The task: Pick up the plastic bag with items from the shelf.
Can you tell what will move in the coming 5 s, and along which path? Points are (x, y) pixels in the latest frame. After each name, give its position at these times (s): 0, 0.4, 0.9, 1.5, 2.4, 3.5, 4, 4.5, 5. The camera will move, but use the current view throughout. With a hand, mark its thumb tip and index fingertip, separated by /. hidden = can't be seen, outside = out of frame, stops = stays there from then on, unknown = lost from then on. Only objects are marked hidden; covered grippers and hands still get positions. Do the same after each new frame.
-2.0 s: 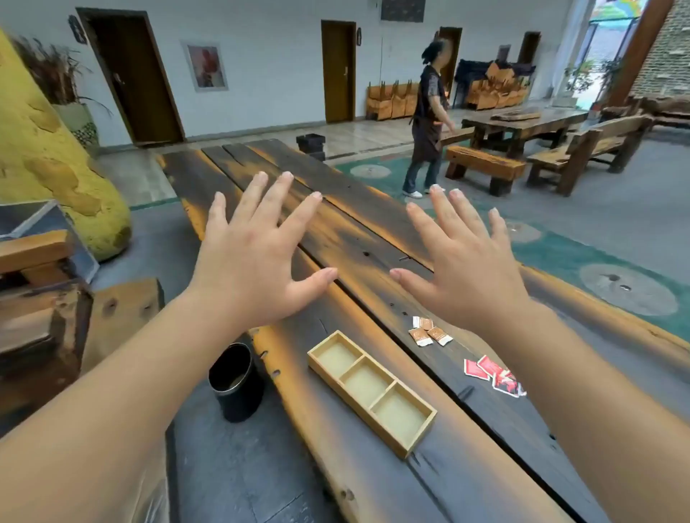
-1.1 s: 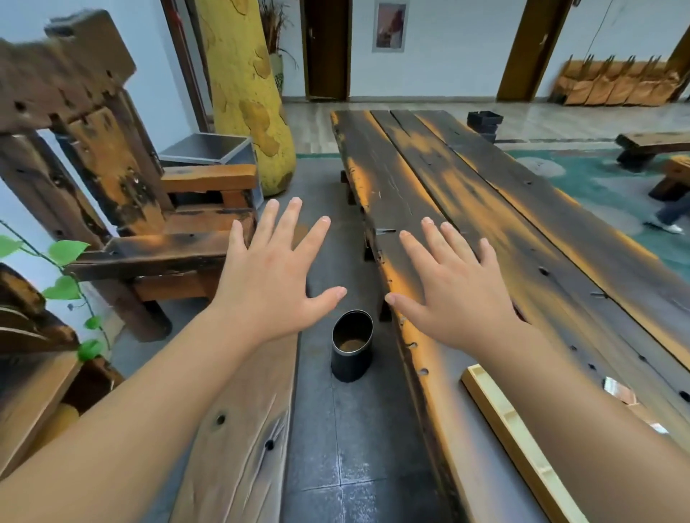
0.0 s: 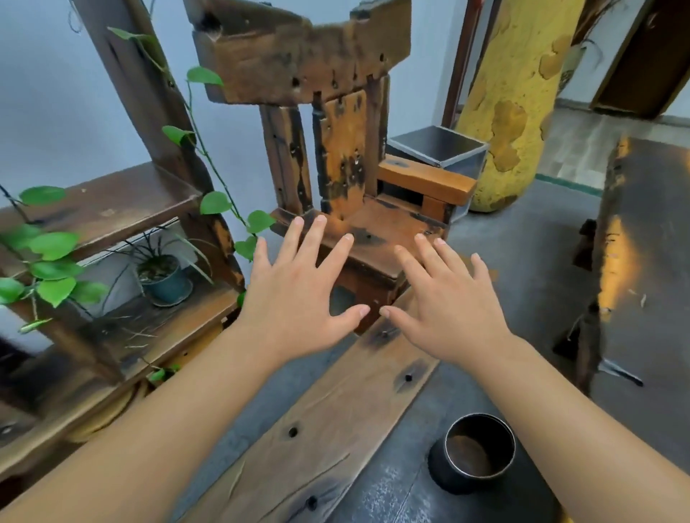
left hand: (368, 302)/(349, 229) (224, 307)/(179, 248) outside outside unknown
right hand: (378, 303)/(396, 242) (236, 291)/(238, 228) outside outside outside outside outside outside outside

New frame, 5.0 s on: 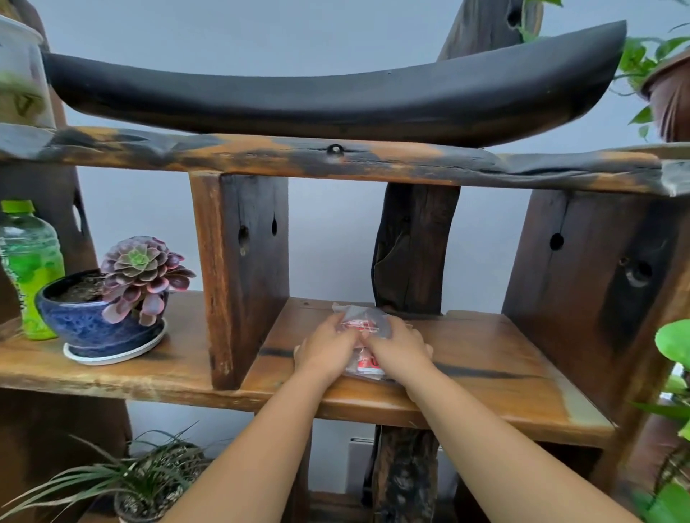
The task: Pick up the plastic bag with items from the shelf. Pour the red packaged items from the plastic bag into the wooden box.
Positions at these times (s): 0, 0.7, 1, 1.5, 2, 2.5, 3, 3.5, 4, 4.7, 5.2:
clear zip bag for red packets: (363, 336) (367, 340) (366, 331) (380, 333) (396, 323) (399, 324) (419, 423) outside outside hidden hidden
clear zip bag of white and brown packets: (354, 364) (389, 376) (391, 376) (409, 297) (420, 299) (414, 295) (464, 373) outside outside hidden hidden
bunch of red packets: (365, 345) (362, 344) (362, 342) (380, 350) (391, 356) (399, 363) (435, 490) outside outside hidden hidden
left hand: (356, 326)/(351, 312) (364, 334)/(355, 305) (363, 335)/(348, 295) (384, 318)/(381, 309) (396, 293)/(395, 296) (409, 339)/(392, 315) (424, 431)/(422, 418) outside unknown
right hand: (366, 329)/(378, 320) (368, 325)/(372, 323) (376, 332)/(386, 310) (396, 326)/(426, 278) (401, 332)/(430, 304) (410, 338)/(406, 330) (424, 470)/(422, 423) outside outside unknown

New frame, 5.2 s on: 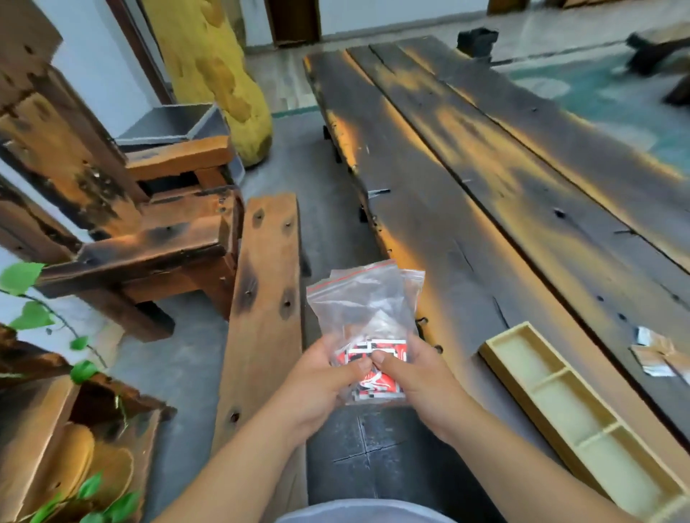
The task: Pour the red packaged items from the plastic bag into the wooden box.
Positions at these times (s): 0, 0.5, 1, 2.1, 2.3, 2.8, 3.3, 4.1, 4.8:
clear zip bag for red packets: (362, 327) (478, 294) (473, 253) (451, 253) (451, 251) (449, 239) (477, 218) (477, 263) (479, 261)
clear zip bag of white and brown packets: (403, 295) (531, 278) (487, 245) (460, 251) (461, 244) (454, 247) stops
bunch of red packets: (373, 369) (475, 325) (456, 268) (436, 260) (436, 257) (438, 243) (473, 225) (469, 266) (471, 263)
left hand: (373, 364)/(366, 332) (477, 321)/(480, 307) (456, 267)/(468, 263) (437, 256)/(441, 252) (453, 230)/(447, 234) (464, 218)/(469, 213) (488, 196)/(497, 187) (486, 259)/(487, 258) (489, 256)/(486, 258)
right hand: (373, 353)/(367, 332) (482, 309)/(480, 299) (465, 255)/(472, 250) (440, 258)/(448, 270) (463, 248)/(487, 262) (473, 232)/(472, 234) (477, 224)/(477, 227) (490, 263)/(482, 264) (491, 260)/(485, 259)

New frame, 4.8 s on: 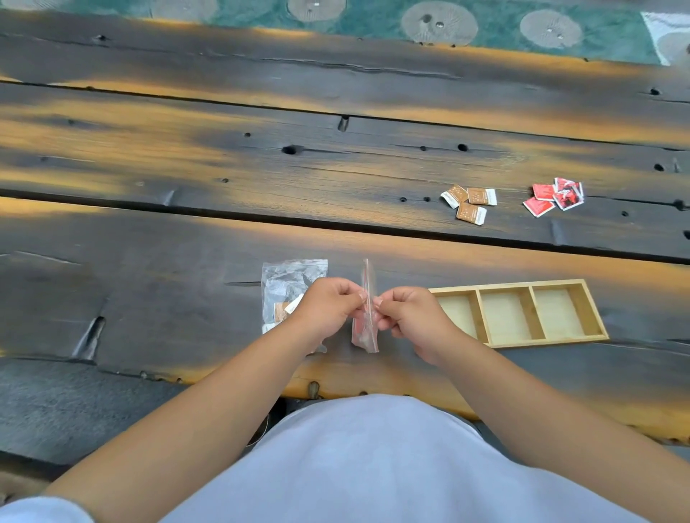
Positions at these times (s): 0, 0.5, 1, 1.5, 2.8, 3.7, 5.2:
clear zip bag for red packets: (367, 317) (369, 312) (366, 308) (364, 308) (471, 344) (474, 340) (473, 334)
bunch of red packets: (364, 329) (367, 325) (358, 314) (371, 321) (459, 382) (462, 368) (459, 350)
left hand: (361, 296)/(366, 304) (355, 299)/(356, 307) (323, 294)/(321, 304) (374, 361)/(344, 300) (474, 394)/(462, 356) (485, 362)/(457, 333) (479, 348)/(483, 349)
right hand: (374, 301)/(374, 313) (388, 304)/(389, 312) (414, 297)/(419, 307) (392, 309)/(393, 318) (483, 359)/(480, 339) (481, 345)/(471, 350) (482, 340)/(475, 346)

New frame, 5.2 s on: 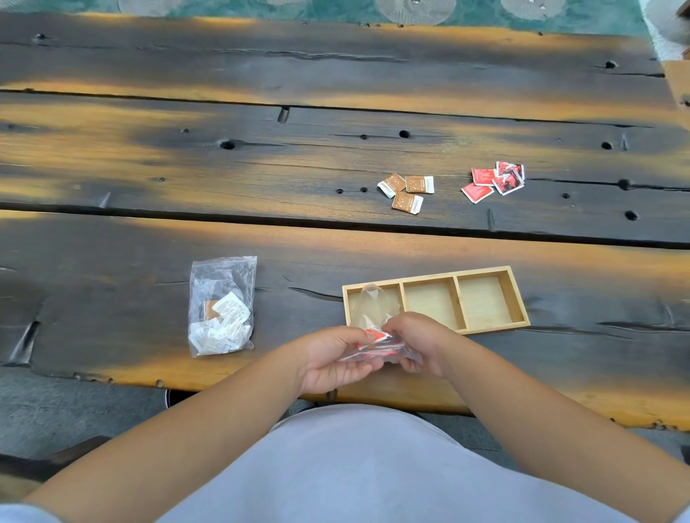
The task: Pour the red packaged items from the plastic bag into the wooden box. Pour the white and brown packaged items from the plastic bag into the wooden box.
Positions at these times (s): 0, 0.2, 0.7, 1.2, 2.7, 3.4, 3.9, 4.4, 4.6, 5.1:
clear zip bag for red packets: (375, 328) (378, 331) (382, 328) (381, 327) (399, 340) (599, 353) (616, 351) (626, 349) (627, 336) (627, 336)
bunch of red packets: (376, 342) (375, 339) (371, 306) stops
left hand: (375, 342)/(382, 342) (376, 351)/(383, 352) (377, 349)/(386, 340) (379, 358)/(381, 305) (367, 277)/(361, 279) (595, 296)/(603, 291) (623, 309)/(613, 299) (620, 327)/(609, 284) (588, 329)/(577, 280) (428, 324)/(394, 272)
right hand: (385, 333)/(380, 339) (388, 337)/(382, 340) (412, 332)/(394, 325) (418, 334)/(400, 301) (439, 380)/(438, 395) (672, 412)/(681, 413) (675, 398)/(679, 395) (684, 384)/outside (636, 361)/(656, 332) (463, 344)/(472, 282)

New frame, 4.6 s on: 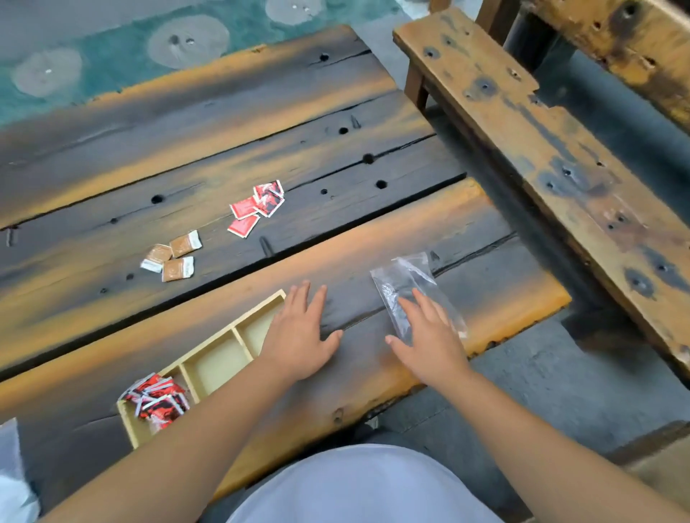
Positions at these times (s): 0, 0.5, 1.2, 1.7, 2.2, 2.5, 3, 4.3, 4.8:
clear zip bag of white and brown packets: (13, 480) (13, 480) (13, 480) (13, 480) (28, 487) (26, 487) (28, 492) (147, 493) (187, 466)
left hand: (339, 327)/(320, 283) (154, 425)/(103, 386) outside outside outside outside outside (118, 494)/(101, 515) (159, 469)/(155, 488)
right hand: (387, 334)/(400, 295) (209, 420)/(202, 348) outside/(37, 453) outside outside/(5, 440) outside outside (127, 513)/outside (169, 472)/(155, 495)

